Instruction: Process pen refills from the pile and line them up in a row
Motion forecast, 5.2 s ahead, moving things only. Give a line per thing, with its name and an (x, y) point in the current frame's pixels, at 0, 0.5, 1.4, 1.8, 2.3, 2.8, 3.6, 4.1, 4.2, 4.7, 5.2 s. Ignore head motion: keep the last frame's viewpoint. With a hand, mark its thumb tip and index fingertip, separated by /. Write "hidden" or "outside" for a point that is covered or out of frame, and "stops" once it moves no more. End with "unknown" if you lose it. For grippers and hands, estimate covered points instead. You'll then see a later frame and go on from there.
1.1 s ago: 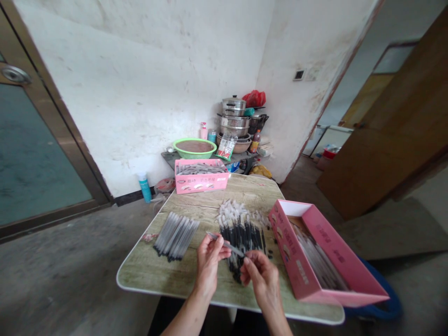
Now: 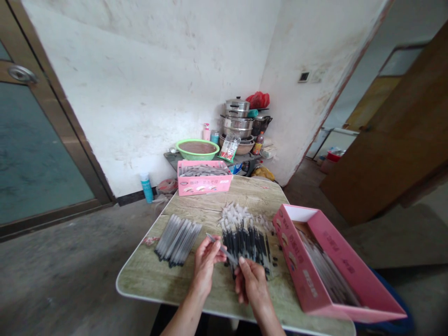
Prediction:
translucent gray pen: (225, 251) (216, 245) (227, 251) (244, 262) (244, 266) (240, 274) (242, 264) (192, 235) (192, 235) (197, 235) hidden
small translucent pen cap: hidden hidden (246, 243) (256, 251) (253, 257) (251, 263) (250, 255) hidden hidden hidden hidden
left hand: (220, 243)/(220, 239) (218, 241)/(219, 237) (229, 249)/(234, 244) (243, 265)/(245, 257) (244, 268)/(246, 262) (245, 262)/(241, 272) (243, 264)/(243, 265) (195, 240)/(200, 233) (194, 242)/(201, 234) (199, 244)/(205, 233) (193, 241)/(199, 231)
right hand: (243, 256)/(238, 273) (234, 226)/(229, 228) (252, 238)/(248, 242) (261, 242)/(257, 251) (256, 248)/(254, 260) (252, 251)/(254, 267) (255, 247)/(246, 249) (254, 261)/(249, 258) (255, 261)/(249, 257) (255, 264)/(250, 259) (257, 266)/(252, 264)

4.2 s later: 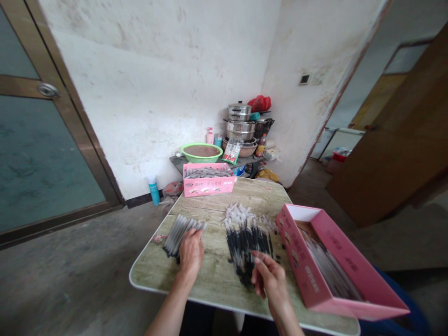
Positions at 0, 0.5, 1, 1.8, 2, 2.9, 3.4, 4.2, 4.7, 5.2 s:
translucent pen barrel: hidden hidden hidden hidden hidden hidden hidden (282, 232) (265, 244) (242, 258)
black ink pen refill: hidden hidden hidden hidden hidden (232, 245) (232, 244) (258, 272) (251, 263) hidden
left hand: (199, 240)/(206, 232) (205, 242)/(210, 232) (199, 239)/(204, 230) (231, 252)/(236, 242) (238, 251)/(242, 243) (236, 243)/(234, 246) (235, 244)/(237, 245) (260, 278)/(265, 288) (249, 257)/(251, 251) (229, 246)/(240, 242)
right hand: (257, 257)/(252, 254) (258, 259)/(253, 256) (259, 262)/(255, 260) (272, 257)/(271, 261) (273, 256)/(272, 260) (337, 265)/(332, 259) (338, 258)/(333, 257) (283, 229)/(286, 237) (264, 243)/(266, 251) (243, 254)/(244, 264)

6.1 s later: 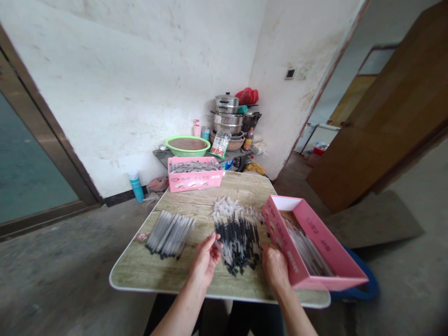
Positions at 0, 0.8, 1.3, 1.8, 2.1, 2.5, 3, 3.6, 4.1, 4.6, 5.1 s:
translucent pen barrel: (216, 245) (228, 247) (227, 246) (228, 246) (228, 246) (227, 245) (227, 245) (227, 244) (227, 244) (224, 242) (210, 244)
left hand: (216, 235)/(217, 236) (216, 234)/(217, 237) (216, 233)/(216, 238) (217, 234)/(217, 238) (217, 235)/(218, 238) (217, 233)/(217, 237) (217, 233)/(218, 236) (215, 232)/(217, 235) (215, 233)/(217, 235) (217, 233)/(219, 235) (208, 231)/(210, 228)
right hand: (267, 254)/(261, 256) (244, 255)/(244, 253) (241, 256)/(242, 253) (243, 255)/(242, 254) (245, 252)/(243, 267) (243, 253)/(242, 258) (246, 251)/(242, 263) (243, 252)/(242, 260) (244, 250)/(242, 263) (243, 250)/(242, 270) (245, 236)/(243, 243)

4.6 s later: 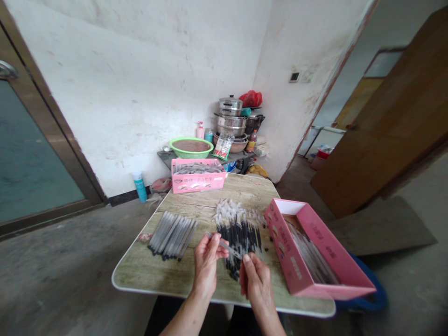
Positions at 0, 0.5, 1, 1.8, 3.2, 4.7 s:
translucent pen barrel: (226, 245) (212, 247) (213, 250) (219, 255) (234, 276) (242, 274)
small translucent pen cap: hidden hidden hidden (246, 231) (256, 249) (253, 259)
left hand: (219, 236)/(221, 238) (211, 234)/(212, 230) (211, 235)/(214, 230) (222, 240)/(227, 236) (243, 258)/(247, 268) (248, 261)/(254, 273)
right hand: (245, 254)/(244, 275) (248, 240)/(246, 247) (255, 215)/(256, 213) (252, 227)/(251, 230) (260, 245)/(259, 243) (256, 249)/(255, 256)

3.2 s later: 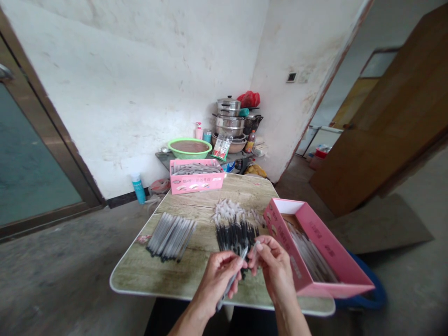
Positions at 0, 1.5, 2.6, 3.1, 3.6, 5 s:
translucent pen barrel: (233, 276) (242, 274) (179, 230) (188, 229) hidden hidden
small translucent pen cap: (255, 248) (252, 258) hidden hidden hidden hidden
left hand: (242, 258)/(246, 267) (247, 260)/(254, 273) (182, 231)/(183, 225) (187, 229)/(189, 222) (217, 222)/(219, 220) (211, 209)/(210, 205)
right hand: (259, 244)/(258, 242) (255, 248)/(255, 255) (249, 253)/(248, 245) (258, 257)/(256, 250) (261, 259)/(259, 254) (232, 267)/(225, 267)

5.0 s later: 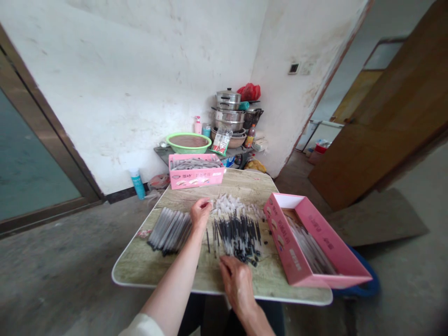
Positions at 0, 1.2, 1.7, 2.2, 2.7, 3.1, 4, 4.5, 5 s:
black ink pen refill: hidden hidden hidden hidden (214, 228) (222, 238) (217, 236) (218, 236) (224, 236)
left hand: (211, 204)/(209, 200) (204, 220)/(204, 214) (203, 220)/(204, 214) (207, 220)/(208, 217) (217, 225)/(218, 222) (225, 238)/(225, 241) (219, 234)/(219, 236) (220, 233)/(219, 235) (224, 234)/(223, 234)
right hand: (232, 261)/(225, 260) (229, 251)/(227, 251) (212, 263)/(209, 262) (246, 269)/(243, 275) (245, 263)/(244, 270) (246, 248)/(241, 251) (264, 241)/(260, 241) (257, 248)/(256, 246) (246, 256)/(246, 253)

